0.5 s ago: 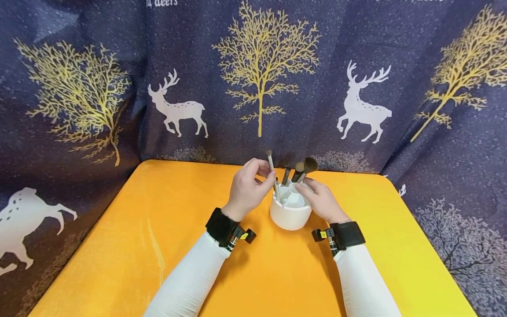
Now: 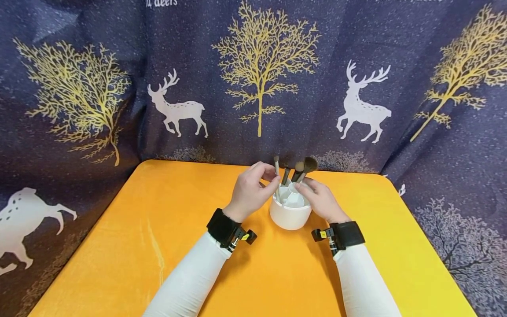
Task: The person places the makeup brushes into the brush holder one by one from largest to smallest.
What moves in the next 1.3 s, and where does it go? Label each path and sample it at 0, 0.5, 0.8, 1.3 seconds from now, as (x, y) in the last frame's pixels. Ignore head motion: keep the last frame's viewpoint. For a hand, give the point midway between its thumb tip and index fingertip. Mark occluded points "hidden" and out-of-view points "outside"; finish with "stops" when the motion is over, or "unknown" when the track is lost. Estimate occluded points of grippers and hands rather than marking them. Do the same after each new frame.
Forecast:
small makeup brush with pale handle: (278, 179) (279, 188) stops
left hand: (277, 177) (278, 176) (275, 173) (268, 168)

